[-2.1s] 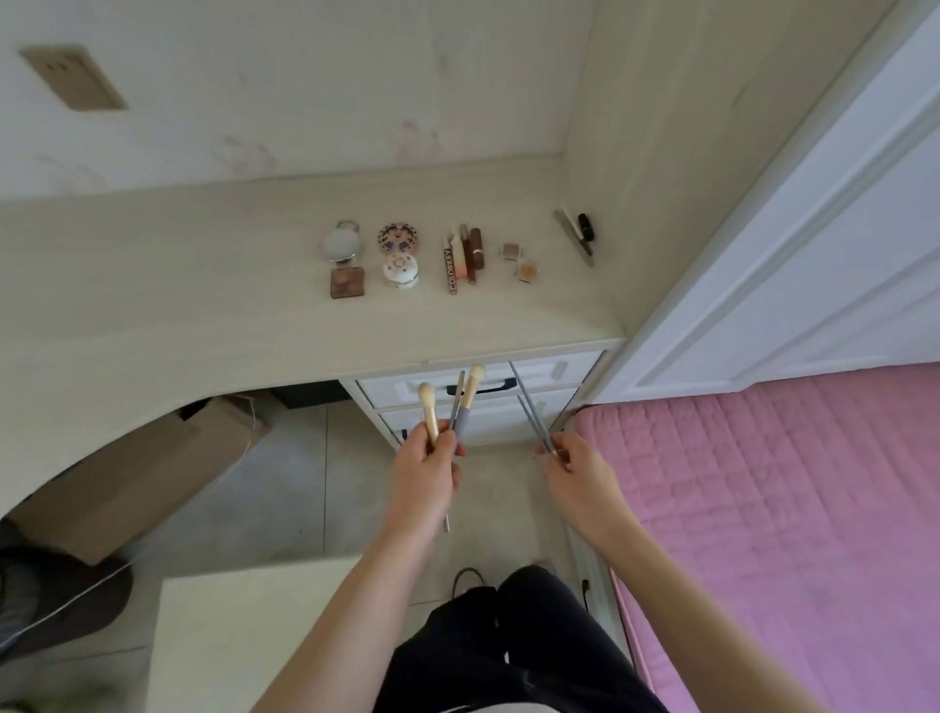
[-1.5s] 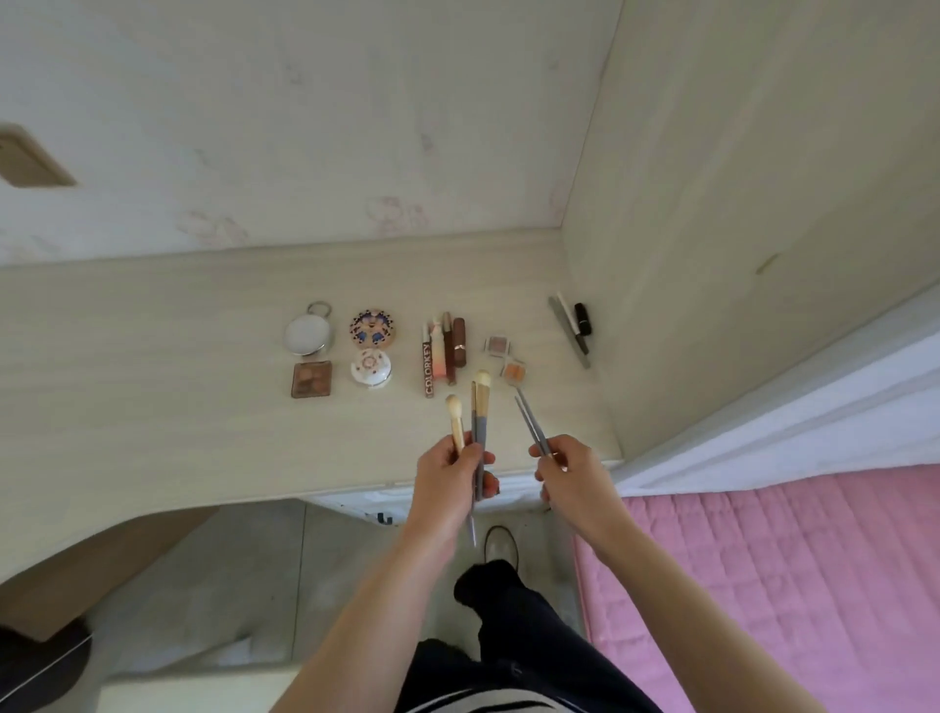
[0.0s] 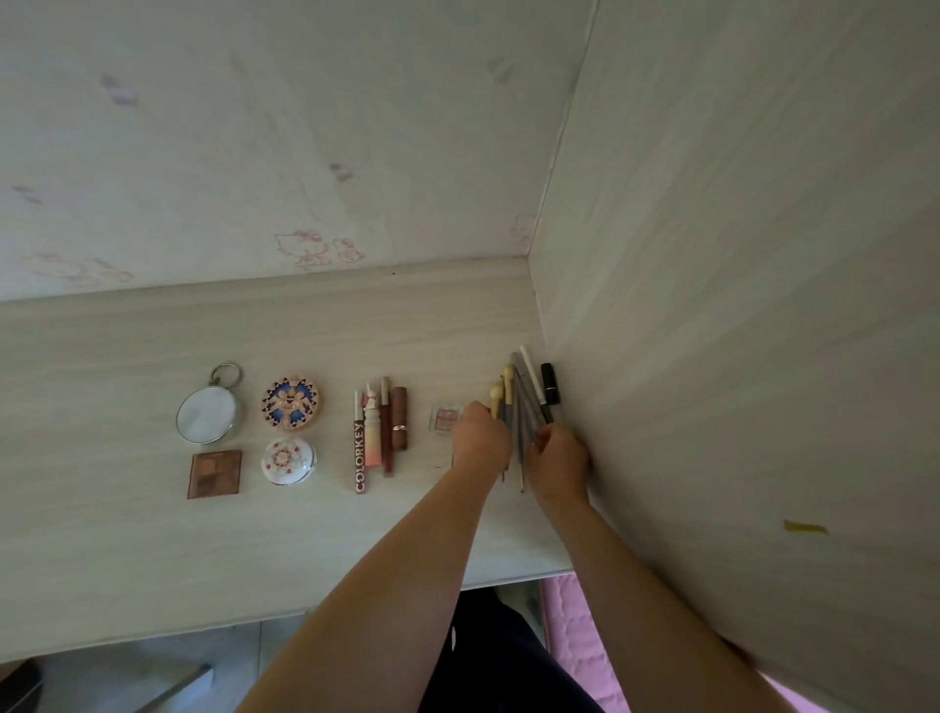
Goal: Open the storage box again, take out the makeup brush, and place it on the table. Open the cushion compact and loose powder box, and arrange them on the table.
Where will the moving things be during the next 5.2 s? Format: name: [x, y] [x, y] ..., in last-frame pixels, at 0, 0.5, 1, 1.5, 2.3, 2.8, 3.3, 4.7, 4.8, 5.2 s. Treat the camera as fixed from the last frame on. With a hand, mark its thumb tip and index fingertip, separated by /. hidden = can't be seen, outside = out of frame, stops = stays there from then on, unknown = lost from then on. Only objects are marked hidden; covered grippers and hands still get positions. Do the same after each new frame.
silver and white cushion compact: [207, 415] [207, 415] [207, 415] [207, 415] [204, 416] [201, 410] [60, 402] outside outside outside
left hand: [491, 421]/[493, 423] [478, 420]/[478, 406] [397, 419]/[402, 414] [252, 428]/[261, 409] [186, 443]/[181, 390] [187, 440]/[187, 396] [15, 444]/[24, 381] outside outside outside
right hand: [537, 446]/[534, 438] [533, 446]/[531, 438] [476, 419]/[481, 399] [355, 421]/[363, 390] [199, 432]/[224, 388] [195, 429]/[215, 374] [41, 430]/[88, 365] outside outside outside

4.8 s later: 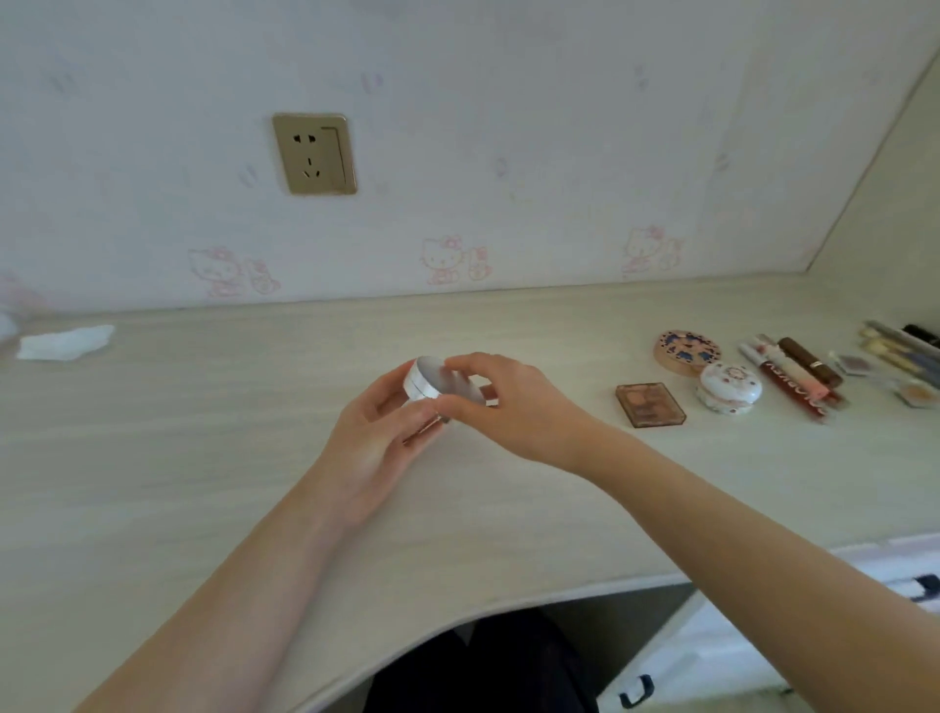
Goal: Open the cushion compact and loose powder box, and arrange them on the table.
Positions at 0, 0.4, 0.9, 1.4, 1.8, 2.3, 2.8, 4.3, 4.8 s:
silver and white cushion compact: [441, 385] [437, 393] [422, 389] [410, 389] [432, 386] [422, 382] [432, 392] [437, 391] [442, 398]
left hand: [441, 408]/[441, 367] [427, 379]/[454, 379] [418, 375]/[440, 373] [403, 369]/[424, 361] [416, 381]/[425, 357] [420, 416]/[405, 358] [443, 430]/[421, 367] [431, 440]/[416, 373] [441, 450]/[426, 386]
right hand: [429, 399]/[439, 364] [415, 370]/[416, 340] [395, 367]/[410, 382] [393, 359]/[408, 391] [396, 400]/[410, 381] [420, 437]/[422, 383] [441, 438]/[444, 388] [425, 333]/[423, 366] [426, 334]/[421, 364]

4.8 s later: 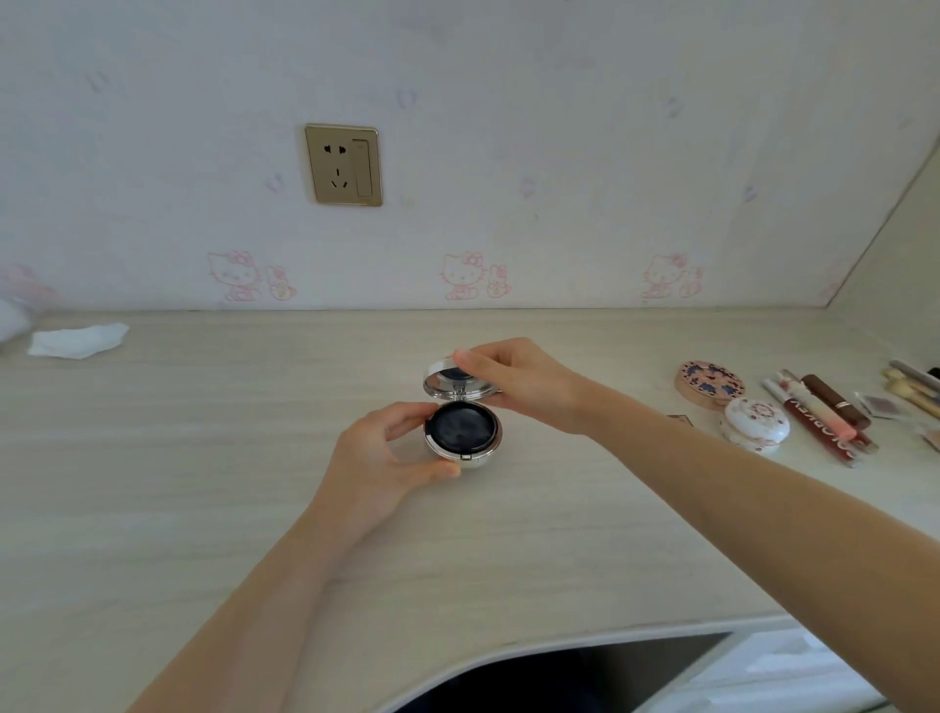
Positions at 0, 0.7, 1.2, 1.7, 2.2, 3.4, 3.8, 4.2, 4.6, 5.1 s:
silver and white cushion compact: [463, 420] [455, 427] [452, 426] [447, 415] [422, 330] [395, 348] stops
left hand: [460, 475]/[447, 408] [453, 473]/[437, 421] [458, 467]/[435, 414] [456, 455]/[442, 407] [430, 361]/[422, 324] [397, 373]/[389, 346] [380, 385]/[359, 346] [483, 407]/[480, 376] [631, 417]/[627, 393] [712, 397]/[682, 373]
right hand: [451, 355]/[442, 385] [442, 356]/[463, 387] [472, 443]/[483, 372] [467, 442]/[473, 361] [438, 352]/[445, 286] [401, 370]/[425, 309] [433, 380]/[444, 323] [564, 405]/[558, 355] [691, 402]/[678, 370] [714, 369]/[728, 367]

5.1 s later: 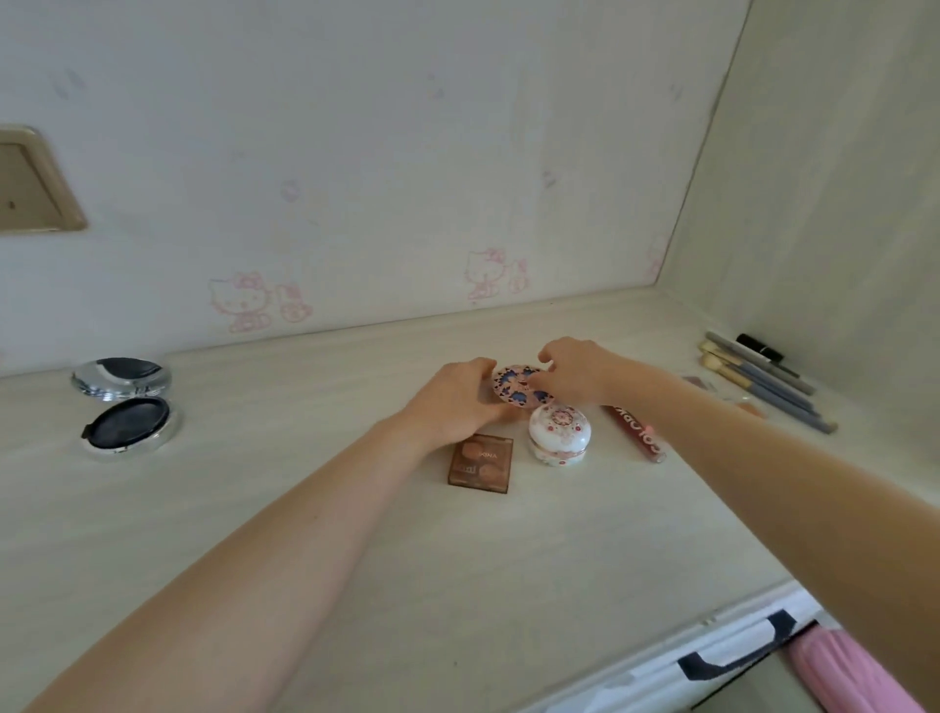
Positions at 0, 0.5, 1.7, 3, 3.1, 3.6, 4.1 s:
rose-gold compact with blue pattern: [520, 385] [516, 370] [229, 448] [177, 493] [176, 495] [181, 500] [192, 493]
left hand: [522, 408]/[497, 383] [522, 393]/[505, 343] [178, 461]/[219, 423] [165, 557]/[183, 463] [173, 554]/[180, 463] [188, 554]/[159, 429] [203, 548]/[182, 440]
right hand: [527, 375]/[548, 367] [517, 360]/[528, 362] [178, 475]/[237, 405] [162, 546]/[147, 485] [160, 541]/[141, 487] [174, 525]/[128, 490] [185, 435]/[183, 449]

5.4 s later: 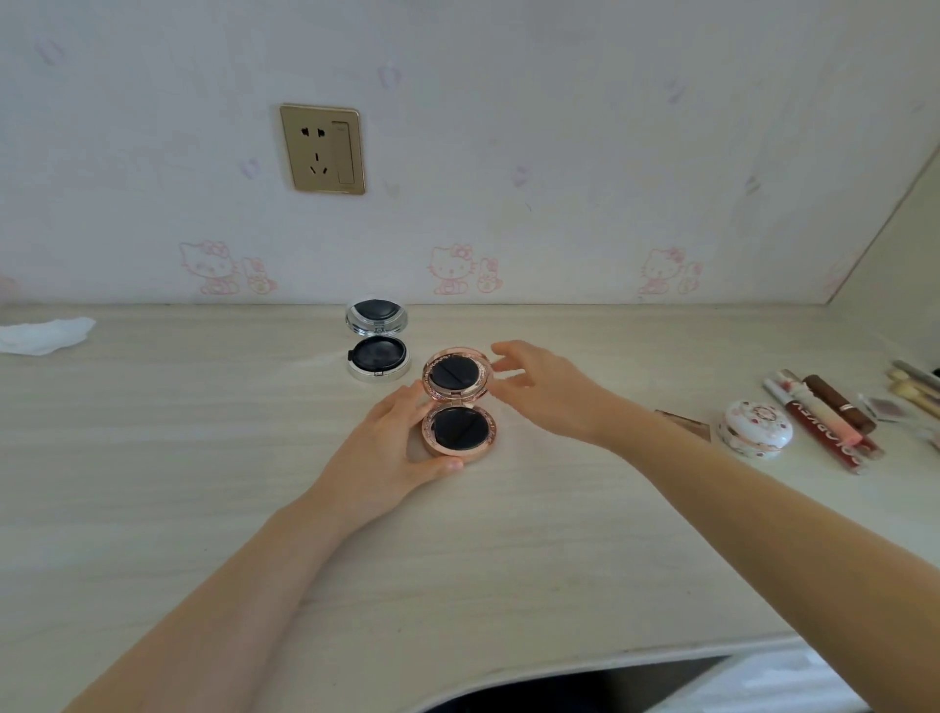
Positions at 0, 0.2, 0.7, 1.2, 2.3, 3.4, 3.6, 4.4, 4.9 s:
rose-gold compact with blue pattern: [458, 412] [457, 411] [457, 412] [458, 388] [453, 349] [449, 342] stops
left hand: [465, 463]/[446, 372] [467, 463]/[435, 365] [468, 457]/[438, 396] [464, 429]/[440, 352] [455, 372]/[421, 303] [455, 388]/[475, 352] [495, 398]/[514, 369] [738, 444]/[718, 396] [775, 453]/[739, 409]
right hand: [484, 379]/[488, 342] [482, 434]/[497, 371] [463, 448]/[493, 377] [461, 422]/[482, 358] [463, 370]/[468, 328] [506, 344]/[507, 304] [556, 361]/[553, 323] [769, 430]/[767, 391] [760, 430]/[762, 413]

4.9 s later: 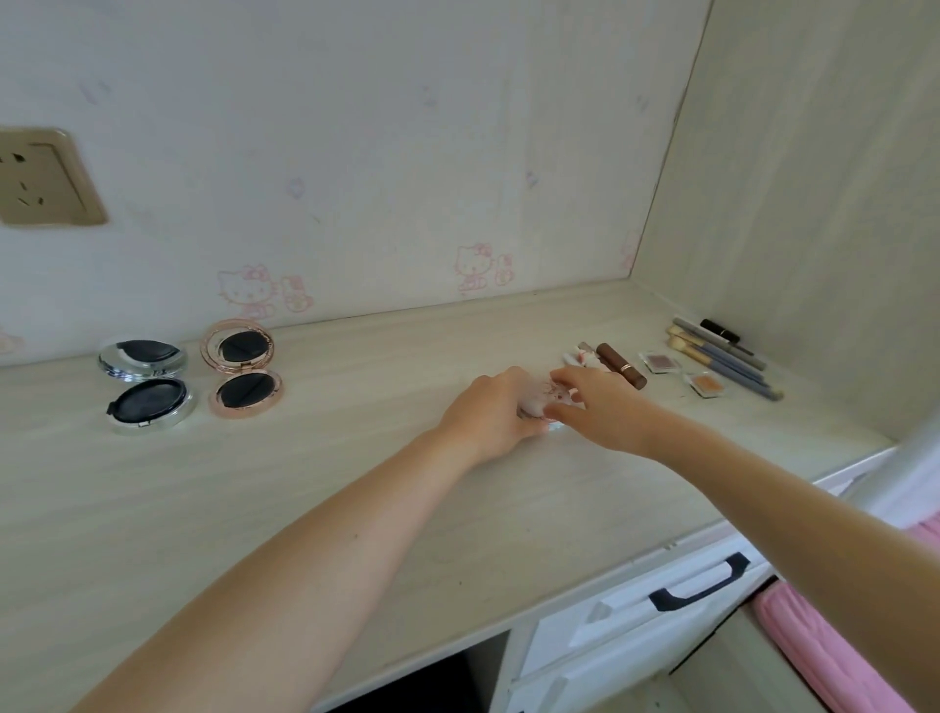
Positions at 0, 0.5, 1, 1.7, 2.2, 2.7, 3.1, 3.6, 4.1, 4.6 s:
white patterned loose powder box: [546, 404] [516, 362] [362, 362] [222, 461] [228, 474] [236, 483] [223, 470] [210, 469] [228, 474] [247, 472]
left hand: [556, 424]/[531, 388] [530, 384]/[507, 340] [380, 382]/[357, 345] [231, 501]/[219, 433] [228, 520]/[202, 453] [238, 539]/[213, 476] [234, 520]/[216, 441] [234, 513]/[221, 436] [246, 517]/[237, 447] [262, 512]/[249, 461]
right hand: [544, 405]/[552, 388] [525, 363]/[521, 339] [372, 354]/[375, 320] [219, 466]/[238, 426] [188, 520]/[224, 451] [206, 519]/[257, 484] [180, 493]/[217, 446] [177, 489]/[222, 468] [212, 456]/[254, 446] [222, 430]/[269, 438]

